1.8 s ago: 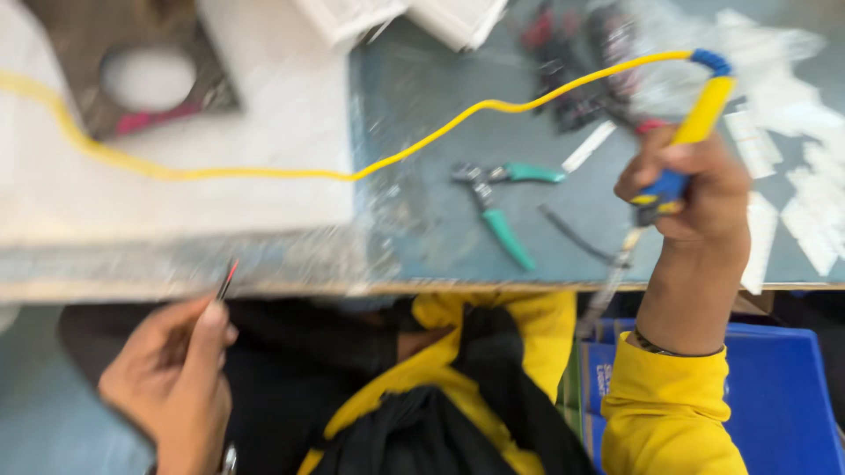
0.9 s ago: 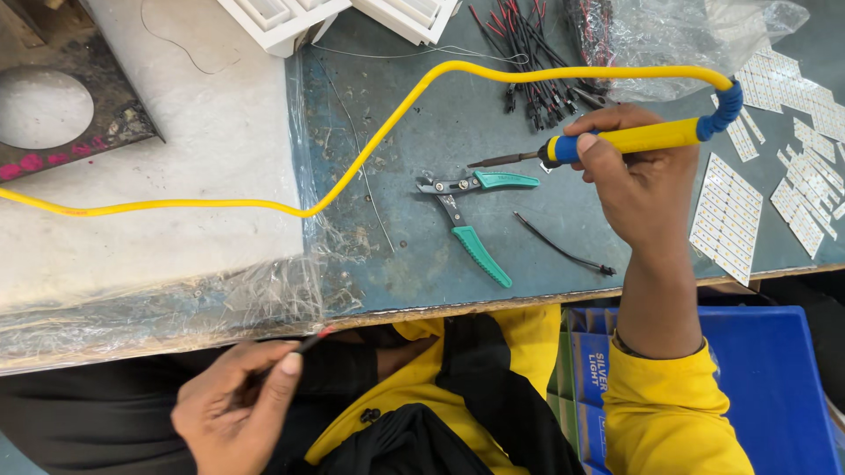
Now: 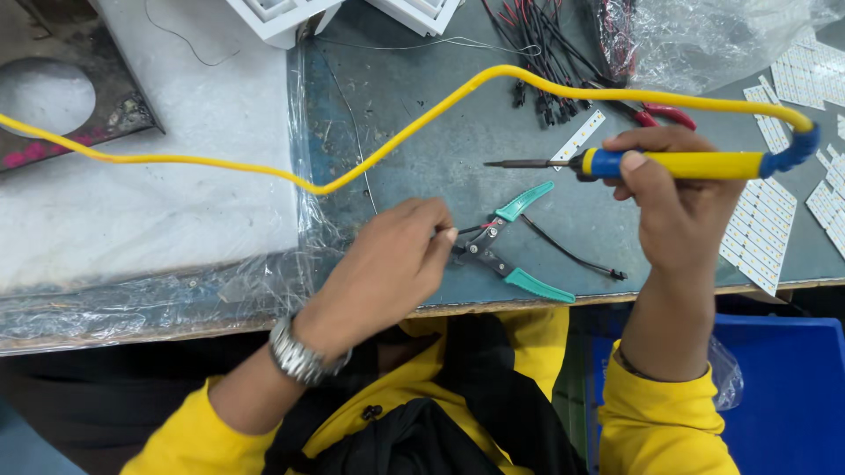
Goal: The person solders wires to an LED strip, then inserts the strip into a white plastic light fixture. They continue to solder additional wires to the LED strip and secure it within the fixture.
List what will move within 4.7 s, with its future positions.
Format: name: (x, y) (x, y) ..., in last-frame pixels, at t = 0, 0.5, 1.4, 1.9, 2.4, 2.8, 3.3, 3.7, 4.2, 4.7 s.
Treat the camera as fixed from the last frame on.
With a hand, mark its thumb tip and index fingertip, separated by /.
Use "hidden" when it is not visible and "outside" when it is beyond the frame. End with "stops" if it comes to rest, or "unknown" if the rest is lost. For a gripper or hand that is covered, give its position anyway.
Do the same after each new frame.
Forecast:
yellow and blue soldering iron: (640, 164) (616, 173) (629, 192) (619, 194) (615, 194) (618, 187) (615, 187) (617, 193) (536, 187) (531, 188)
black connector wire with red tip: (459, 232) (391, 270) (392, 268) (394, 269) (393, 268) (395, 271) (395, 275) (380, 273) (353, 240) (356, 231)
left hand: (450, 235)/(438, 234) (380, 282)/(379, 285) (381, 278)/(377, 283) (384, 277)/(379, 283) (385, 276)/(379, 280) (383, 280)/(377, 283) (385, 284)/(379, 285) (370, 284)/(371, 282) (345, 263)/(349, 254) (353, 251)/(356, 244)
right hand: (635, 158)/(622, 152) (610, 167)/(597, 161) (622, 187)/(611, 182) (611, 189)/(601, 182) (610, 189)/(601, 184) (611, 179)/(602, 172) (608, 181)/(599, 176) (651, 187)/(617, 181) (569, 174)/(533, 173) (558, 174)/(525, 173)

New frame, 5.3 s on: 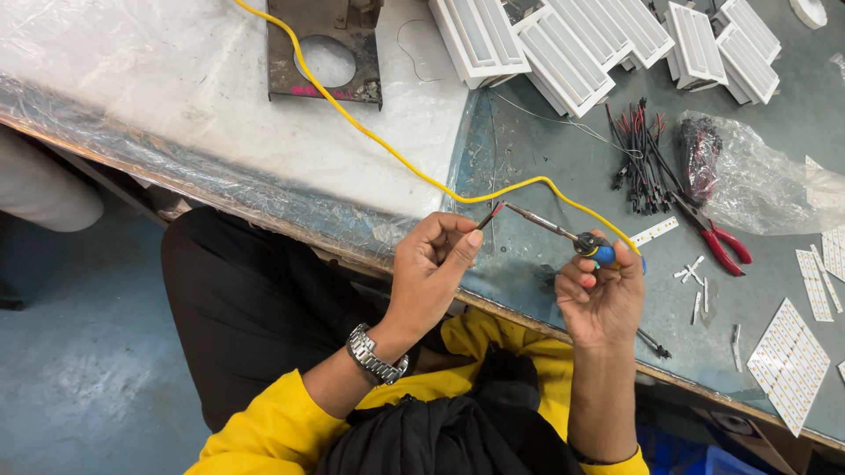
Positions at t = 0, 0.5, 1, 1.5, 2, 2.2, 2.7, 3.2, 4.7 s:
right hand: (623, 244)/(597, 238) (622, 245)/(597, 239) (621, 245)/(596, 239) (621, 245)/(596, 238) (622, 244)/(597, 238) (620, 245)/(595, 239) (622, 244)/(598, 237) (616, 244)/(591, 237) (630, 227)/(603, 219)

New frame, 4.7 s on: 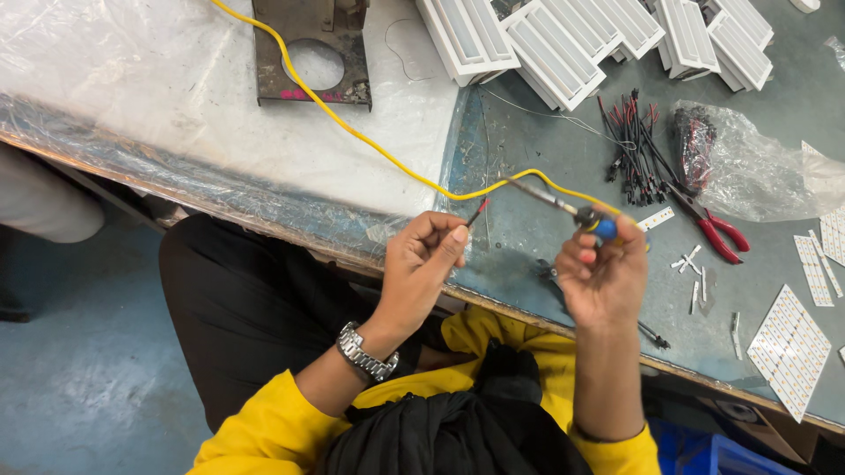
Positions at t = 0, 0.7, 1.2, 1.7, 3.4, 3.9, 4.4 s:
yellow and blue soldering iron: (595, 223) hidden hidden hidden hidden (472, 13) (472, 13)
black connector wire with red tip: (471, 219) (441, 264) (464, 309) (473, 309) (631, 356) (627, 361) (613, 341)
left hand: (463, 234)/(467, 230) (429, 277)/(436, 274) (452, 323)/(457, 316) (464, 320)/(463, 313) unknown

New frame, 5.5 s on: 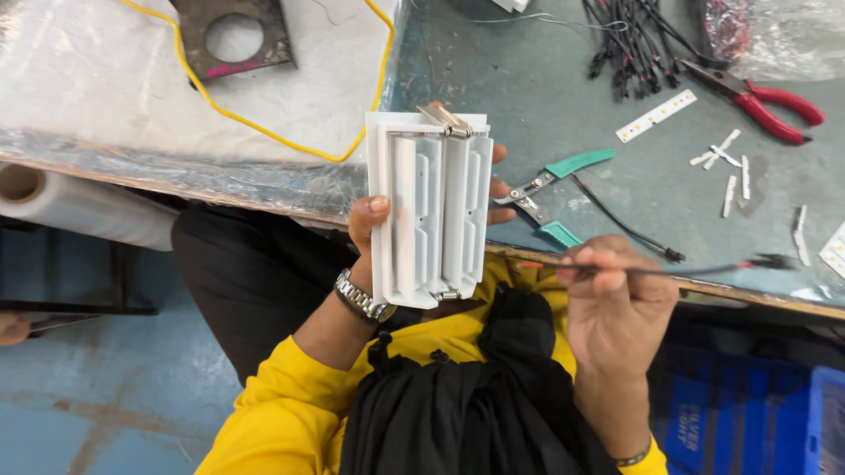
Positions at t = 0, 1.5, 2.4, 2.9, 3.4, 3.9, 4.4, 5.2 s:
black connector wire with red tip: (640, 270) (530, 341) (522, 332) (601, 297) (587, 254) (574, 215) (530, 204) (496, 219)
white plastic light fixture: (429, 208) (432, 214) (433, 212) (492, 223) (643, 199) (645, 200) (597, 183) (438, 210)
left hand: (379, 201)/(472, 133) (381, 243)/(455, 134) (396, 252)/(449, 128) (457, 229)/(518, 155) (641, 200)/(616, 103) (571, 228)/(567, 215) (513, 204)/(506, 213) (447, 246)/(439, 225)
right hand: (602, 277)/(595, 261) (498, 296)/(522, 289) (483, 282)/(506, 274) (534, 262)/(561, 250) (574, 245)/(606, 188) (546, 257)/(597, 204) (684, 238)/(606, 187) (433, 287)/(521, 167)

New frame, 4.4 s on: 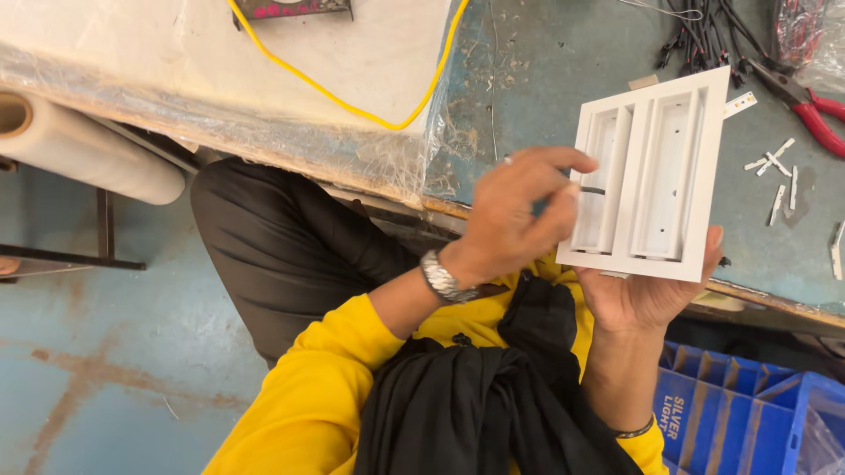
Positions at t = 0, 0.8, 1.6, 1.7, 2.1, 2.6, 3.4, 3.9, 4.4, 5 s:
black connector wire with red tip: (588, 190) (545, 202) (513, 172) (511, 172) (536, 187) (536, 186) (496, 197) (500, 212) (478, 235) (464, 247)
black connector wire with red tip: (716, 237) (716, 237) (659, 216) (663, 213) (679, 213) (609, 221) (563, 231) (551, 246) (542, 273) (529, 281)
white plastic light fixture: (647, 175) (489, 187) (463, 151) (460, 151) (486, 160) (488, 158) (461, 163) (457, 174) (432, 197) (419, 208)
left hand: (570, 188)/(560, 196) (498, 225)/(483, 203) (452, 168)/(445, 182) (453, 170)/(445, 181) (481, 190)/(476, 179) (480, 188)/(472, 186) (432, 189)/(419, 194) (430, 225)/(428, 190) (403, 264)/(388, 192) (387, 274)/(382, 202)
right hand: (730, 238)/(655, 180) (479, 264)/(577, 151) (643, 212)/(653, 209) (651, 210)/(660, 211) (658, 211)/(672, 212) (597, 228)/(609, 217) (533, 251)/(536, 230) (529, 269)/(537, 256) (520, 293)/(529, 285) (525, 320)/(518, 294)

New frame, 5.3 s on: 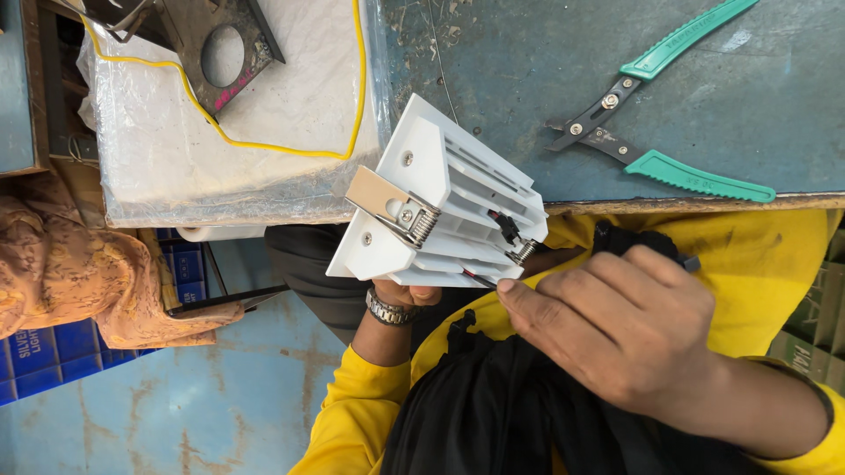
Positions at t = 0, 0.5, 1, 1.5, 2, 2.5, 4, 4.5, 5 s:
black connector wire with red tip: (504, 226) (517, 219) (544, 197) (615, 141) (485, 142) (499, 136) (442, 40) (427, 37) (427, 37)
black connector wire with red tip: (495, 286) (478, 279) (520, 274) (554, 209) (596, 153) (650, 90) (492, 99) (461, 110) (525, 111)
white plastic light fixture: (440, 202) (450, 198) (470, 181) (517, 145) (592, 78) (621, 21) (472, 33) (457, 52) (457, 52)
left hand: (422, 281)/(399, 198) (440, 280)/(420, 200) (464, 261)/(457, 194) (452, 204)/(500, 152) (592, 156)/(602, 142) (632, 126)/(626, 113) (545, 156)/(530, 123) (499, 145)/(485, 121) (536, 125)/(547, 97)
right hand: (518, 300)/(519, 287) (501, 292)/(497, 276) (540, 281)/(535, 275) (543, 225)/(565, 206) (616, 164)/(676, 80) (665, 96)/(721, 2) (532, 20)/(494, 36) (542, 101)/(523, 32) (547, 139)/(545, 77)

